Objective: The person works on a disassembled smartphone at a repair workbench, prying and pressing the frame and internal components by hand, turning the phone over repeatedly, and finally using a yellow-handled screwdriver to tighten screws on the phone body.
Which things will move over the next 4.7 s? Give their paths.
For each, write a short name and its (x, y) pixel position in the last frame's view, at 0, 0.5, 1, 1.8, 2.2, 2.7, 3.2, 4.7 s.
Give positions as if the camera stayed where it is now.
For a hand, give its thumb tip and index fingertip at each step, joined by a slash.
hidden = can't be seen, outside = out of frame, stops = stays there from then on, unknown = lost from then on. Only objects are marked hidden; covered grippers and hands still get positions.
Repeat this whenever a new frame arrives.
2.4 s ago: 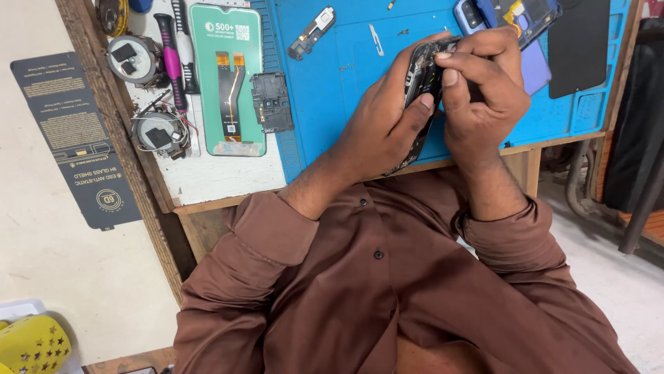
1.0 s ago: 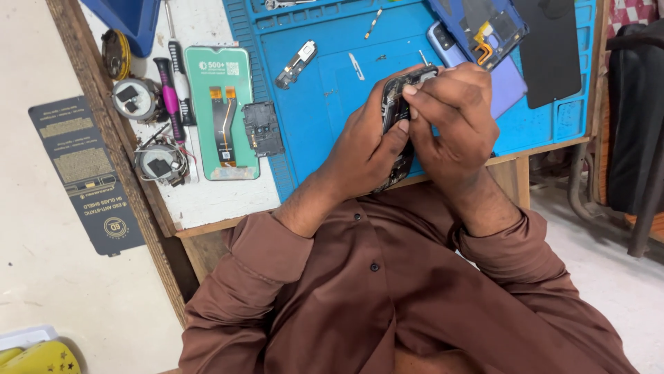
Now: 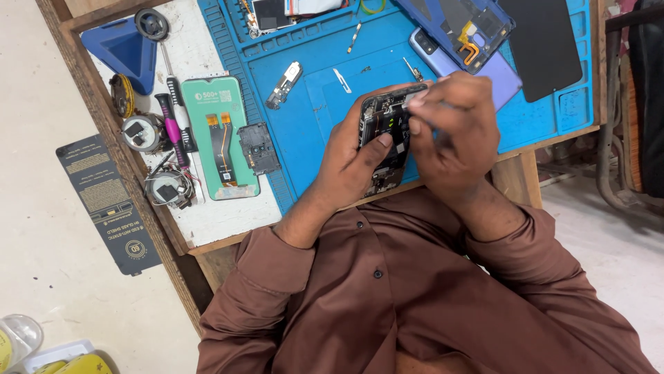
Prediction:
disassembled black smartphone body: (389, 140) (400, 147) (400, 146) (399, 145) (398, 145) (399, 148) (402, 151) (404, 154)
left hand: (388, 137)/(396, 97) (397, 144)/(404, 105) (401, 145)/(407, 100) (402, 145)/(408, 98) (402, 144)/(410, 98) (401, 145)/(412, 103) (406, 147)/(419, 101) (405, 142)/(418, 102)
right hand: (406, 113)/(416, 99) (406, 126)/(402, 107) (407, 124)/(402, 109) (405, 125)/(403, 112) (410, 126)/(405, 111) (405, 125)/(400, 104) (414, 124)/(404, 105) (425, 119)/(411, 103)

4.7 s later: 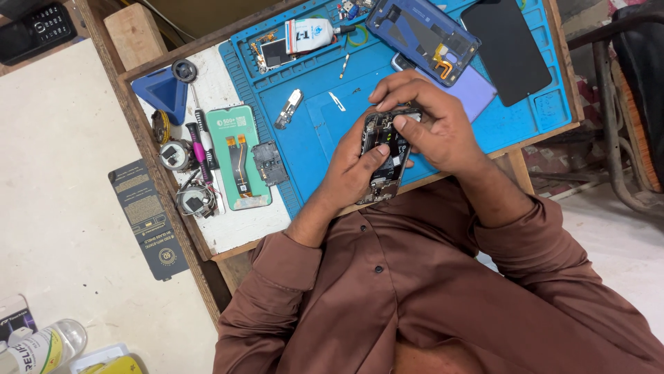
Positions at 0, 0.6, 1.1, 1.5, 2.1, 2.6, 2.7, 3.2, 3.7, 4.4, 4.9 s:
left hand: (386, 143)/(397, 110) (383, 141)/(391, 109) (384, 140)/(391, 109) (377, 135)/(381, 101) stops
right hand: (396, 121)/(384, 109) (390, 117)/(385, 104) (391, 114)/(393, 103) (386, 120)/(391, 109) (379, 119)/(384, 113) (379, 120)/(382, 114) stops

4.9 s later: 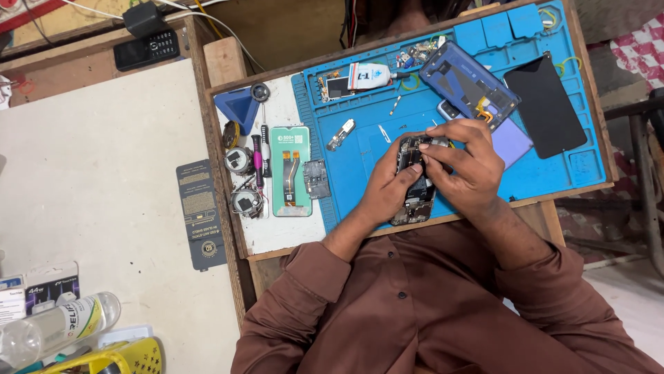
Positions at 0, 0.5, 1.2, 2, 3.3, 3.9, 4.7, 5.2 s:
left hand: (419, 167)/(426, 137) (418, 166)/(424, 137) (418, 166)/(426, 136) (417, 168)/(424, 137) (424, 174)/(431, 145) (427, 179)/(434, 149) (433, 181)/(441, 150) (435, 185)/(442, 150)
right hand: (423, 153)/(424, 145) (423, 154)/(425, 144) (427, 154)/(428, 145) (424, 154)/(424, 146) (423, 163)/(424, 158) (428, 165)/(428, 163) (429, 168)/(437, 166) (433, 165)/(438, 169)

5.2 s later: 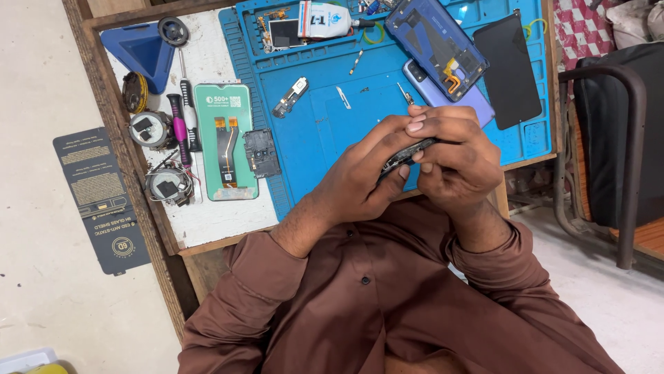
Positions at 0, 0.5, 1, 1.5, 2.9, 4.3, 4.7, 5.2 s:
left hand: (412, 168)/(423, 128) (412, 168)/(422, 131) (412, 169)/(423, 135) (413, 168)/(425, 136) (417, 170)/(424, 132) (404, 153)/(407, 124) (406, 155)/(409, 123) (409, 159)/(415, 127)
right hand: (415, 147)/(419, 151) (415, 147)/(420, 151) (411, 158)/(416, 155) (409, 157)/(420, 154) (415, 157)/(424, 154) (412, 137)/(398, 112) (410, 138)/(400, 119) (414, 141)/(404, 127)

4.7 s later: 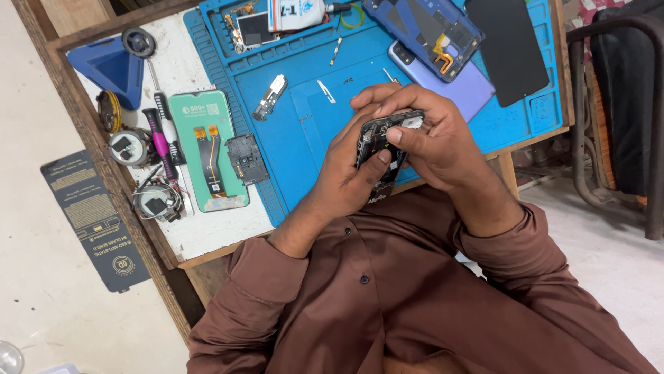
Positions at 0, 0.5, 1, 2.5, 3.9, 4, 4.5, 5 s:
disassembled black smartphone body: (384, 154) (389, 149) (394, 149) (374, 154) (374, 149) (376, 148) (396, 149) (393, 141)
left hand: (391, 151)/(393, 115) (395, 155)/(399, 120) (400, 161)/(405, 119) (374, 139)/(381, 112) (383, 144)/(386, 110) (385, 148)/(388, 111) (408, 157)/(408, 110) (399, 154)/(396, 111)
right hand: (392, 135)/(381, 113) (396, 138)/(385, 123) (402, 146)/(394, 134) (392, 131)/(383, 109) (386, 138)/(376, 124) (391, 150)/(382, 132) (419, 170)/(408, 144) (420, 151)/(407, 129)

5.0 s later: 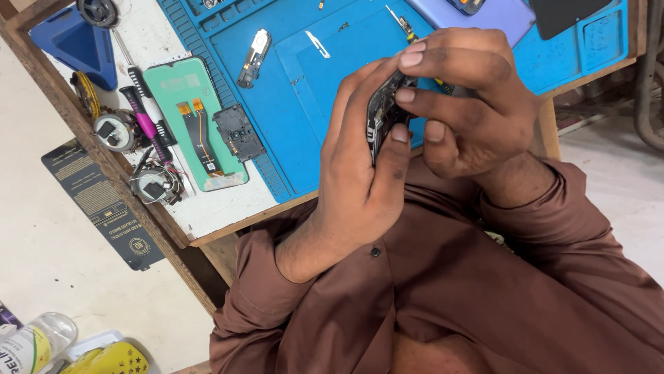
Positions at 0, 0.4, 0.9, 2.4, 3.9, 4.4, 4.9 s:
disassembled black smartphone body: (389, 109) (387, 110) (385, 111) (384, 106) (382, 105) (376, 108) (390, 139)
left hand: (398, 124)/(390, 71) (399, 125)/(383, 69) (393, 124)/(381, 68) (391, 122)/(378, 69) (391, 122)/(374, 68) (385, 125)/(367, 68) (393, 147)/(411, 87)
right hand: (422, 121)/(406, 92) (419, 122)/(402, 96) (418, 119)/(398, 93) (440, 83)/(402, 81) (437, 87)/(399, 79) (412, 104)/(389, 89) (420, 143)/(402, 137)

